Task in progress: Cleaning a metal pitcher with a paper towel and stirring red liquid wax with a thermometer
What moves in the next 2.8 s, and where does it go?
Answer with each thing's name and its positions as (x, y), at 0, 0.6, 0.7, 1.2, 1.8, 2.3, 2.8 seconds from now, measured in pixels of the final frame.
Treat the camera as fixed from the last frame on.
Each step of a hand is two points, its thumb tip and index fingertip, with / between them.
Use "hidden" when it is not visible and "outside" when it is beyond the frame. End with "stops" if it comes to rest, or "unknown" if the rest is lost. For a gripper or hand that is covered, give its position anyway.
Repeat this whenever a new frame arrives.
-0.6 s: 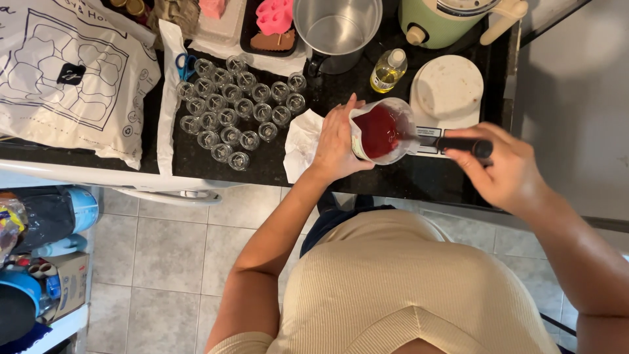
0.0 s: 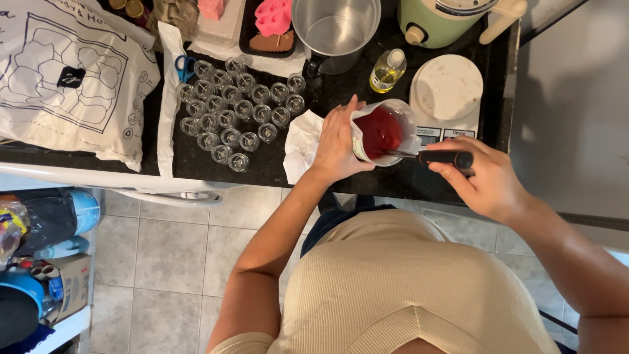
clear plastic pitcher of red wax: (382, 132) (378, 128) (378, 128) (377, 127) (374, 126) (367, 122) (367, 119)
black-handled thermometer: (435, 157) (447, 144) (442, 148) (449, 139) (402, 109) (390, 99) (386, 94)
left hand: (375, 162)/(352, 100) (373, 158)/(349, 97) (374, 158)/(349, 98) (372, 158)/(348, 100) (377, 160)/(345, 102) (369, 158)/(326, 91) (390, 141)/(324, 116)
right hand: (437, 164)/(432, 148) (448, 160)/(439, 137) (447, 162)/(436, 141) (470, 145)/(445, 131) (397, 121)/(397, 108) (384, 111)/(389, 107) (379, 107)/(386, 105)

